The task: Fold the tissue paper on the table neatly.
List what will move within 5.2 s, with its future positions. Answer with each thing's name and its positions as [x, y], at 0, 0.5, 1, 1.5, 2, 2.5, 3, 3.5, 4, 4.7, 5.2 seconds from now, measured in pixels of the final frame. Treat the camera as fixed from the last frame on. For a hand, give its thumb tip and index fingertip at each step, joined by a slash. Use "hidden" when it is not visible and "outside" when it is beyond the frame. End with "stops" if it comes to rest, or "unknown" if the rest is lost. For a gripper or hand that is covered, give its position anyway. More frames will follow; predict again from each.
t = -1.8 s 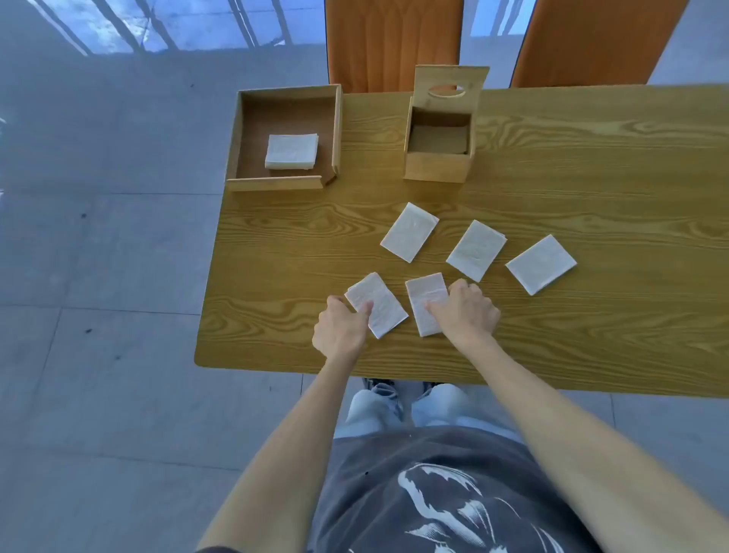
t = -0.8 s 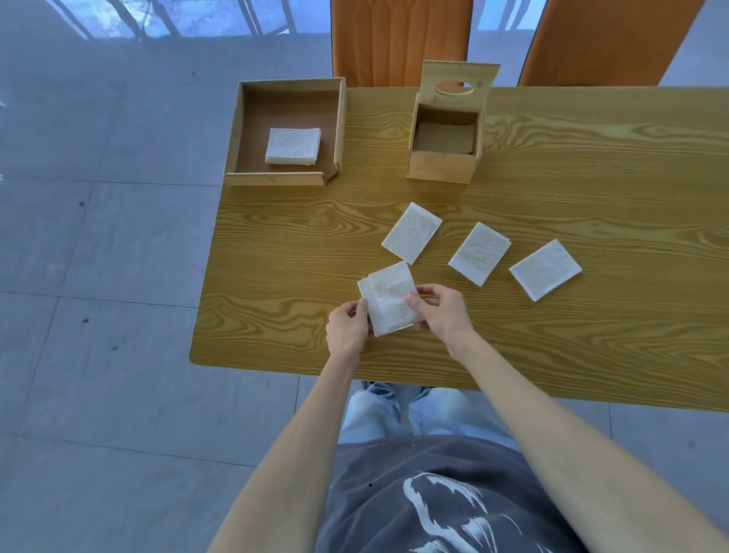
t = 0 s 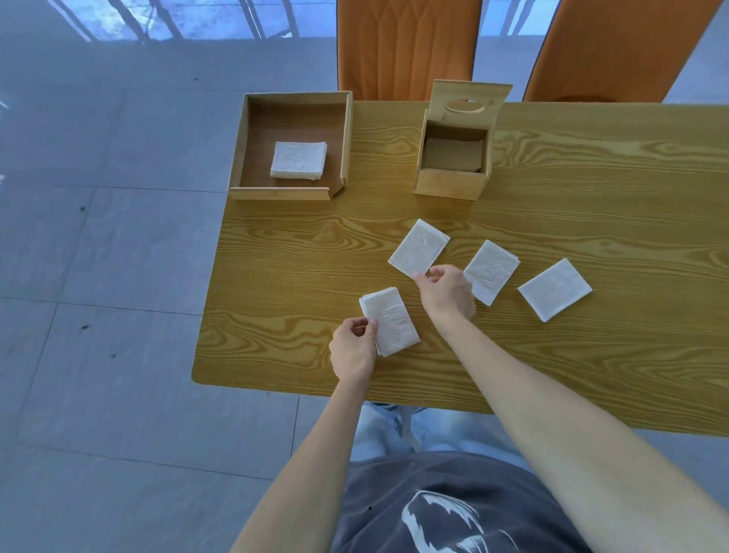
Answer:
folded white tissue: [391, 320] [379, 310] [378, 310] hidden hidden hidden hidden hidden hidden hidden hidden
folded white tissue: [418, 249] [414, 246] [414, 247] [374, 306] [374, 308] [385, 307] [391, 303] [390, 304] [381, 308] hidden hidden
folded white tissue: [491, 271] [491, 271] [491, 271] [491, 271] [491, 271] [491, 271] [488, 267] [483, 265] [408, 286] [391, 303] [426, 300]
left hand: [372, 317]/[367, 321] [359, 306]/[355, 309] [361, 305]/[352, 308] [357, 316]/[352, 311] [364, 311]/[353, 311] [371, 307]/[360, 307] [378, 303]/[367, 302] [377, 303]/[366, 301] [377, 305]/[368, 302] [365, 298]/[368, 303] [412, 302]/[402, 296]
right hand: [419, 268]/[434, 271] [414, 260]/[430, 265] [417, 266]/[429, 257] [386, 321]/[393, 289] [386, 319]/[397, 298] [474, 279]/[492, 274] [484, 283]/[508, 290] [485, 281]/[495, 282] [420, 298]/[422, 296] [408, 311]/[417, 306] [439, 310]/[452, 306]

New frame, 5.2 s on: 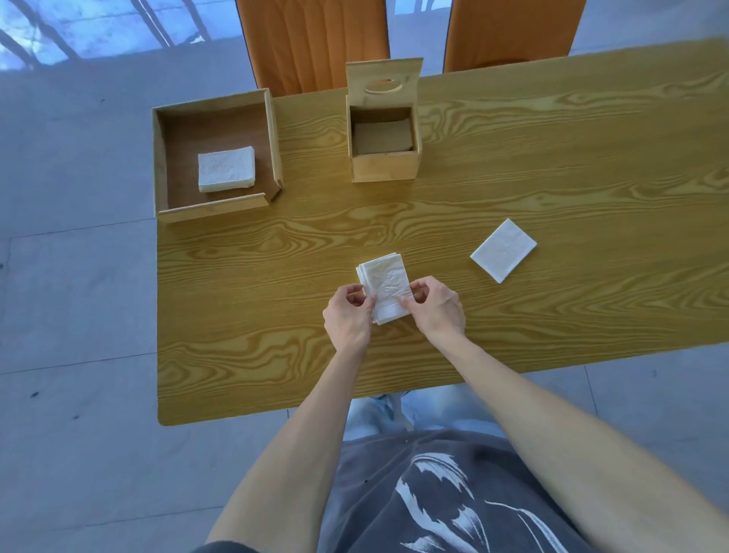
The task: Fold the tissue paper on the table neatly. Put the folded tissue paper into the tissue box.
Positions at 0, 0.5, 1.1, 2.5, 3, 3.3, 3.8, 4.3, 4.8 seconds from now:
folded white tissue: [387, 286] [416, 277] [416, 276] [411, 278] hidden hidden hidden hidden hidden
folded white tissue: [503, 250] [503, 250] [495, 247] [452, 254] [414, 276] [413, 276] [409, 276] [402, 263] [412, 276]
left hand: [374, 291]/[363, 287] [402, 281]/[388, 275] [402, 281]/[388, 275] [401, 287]/[387, 277] [397, 285]/[389, 277] [399, 284]/[392, 279] [395, 283]/[390, 278] [397, 283]/[371, 260] [400, 283]/[399, 271]
right hand: [401, 293]/[413, 287] [463, 259]/[469, 263] [500, 257]/[507, 267] [463, 264]/[460, 260] [434, 270]/[436, 266] [440, 271]/[433, 284] [421, 275]/[430, 278] [417, 275]/[418, 255] [438, 275]/[429, 266]

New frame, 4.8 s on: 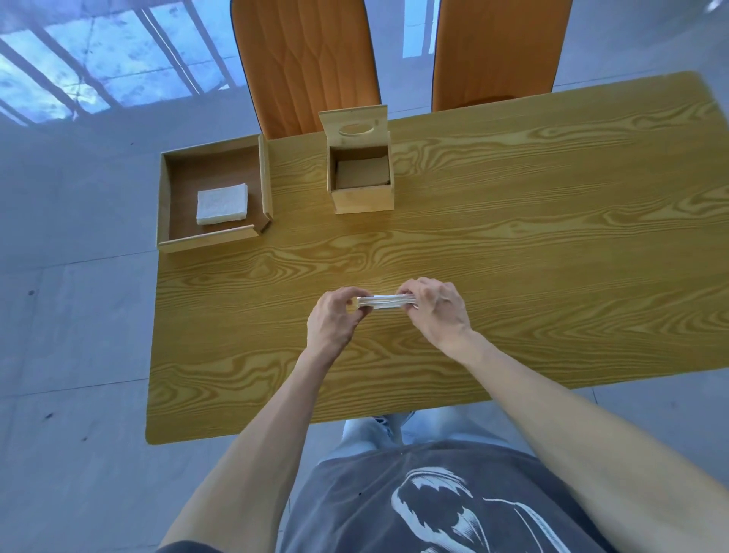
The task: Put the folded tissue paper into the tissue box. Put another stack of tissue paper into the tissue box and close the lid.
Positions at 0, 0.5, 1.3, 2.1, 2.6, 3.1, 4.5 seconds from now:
folded white tissue: [385, 301] [371, 223] [358, 171] stops
stack of white tissues: [222, 204] [222, 204] [222, 204] [222, 204] [222, 204] [222, 203] [236, 195]
left hand: [371, 307]/[371, 296] [350, 225]/[343, 215] [337, 169]/[334, 160] [335, 153]/[327, 150] [266, 163]/[266, 170] [190, 185]/[176, 190] [211, 176]/[217, 180]
right hand: [409, 300]/[401, 292] [396, 219]/[394, 208] [380, 163]/[380, 156] [386, 150]/[388, 143] [321, 143]/[327, 142] [228, 182]/[228, 187] [237, 171]/[247, 174]

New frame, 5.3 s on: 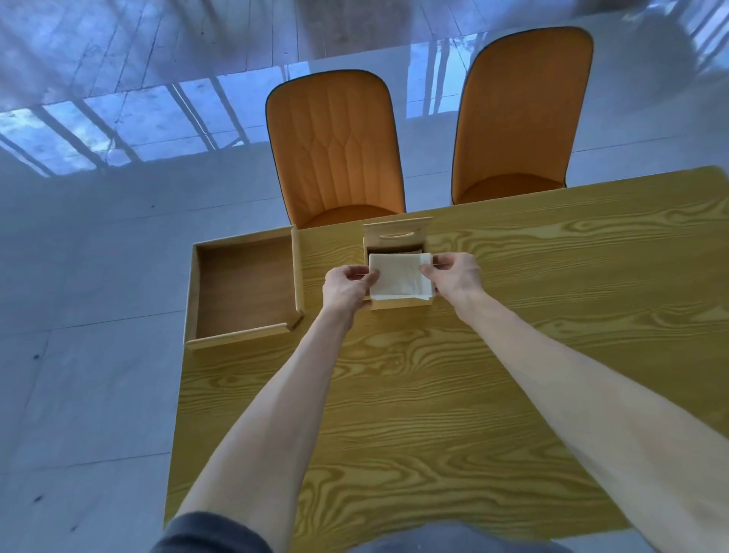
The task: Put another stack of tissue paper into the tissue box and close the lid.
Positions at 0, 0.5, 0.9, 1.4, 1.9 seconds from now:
wooden tissue box lid with oval slot: [396, 233] [396, 233] [396, 233] [398, 231] [399, 254]
left hand: [378, 273]/[370, 273] [375, 255]/[373, 260] [369, 258]/[357, 255] [352, 207]/[361, 229] [373, 258]/[368, 256]
right hand: [421, 265]/[427, 260] [418, 245]/[422, 249] [429, 247]/[433, 240] [439, 190]/[436, 221] [425, 256]/[430, 249]

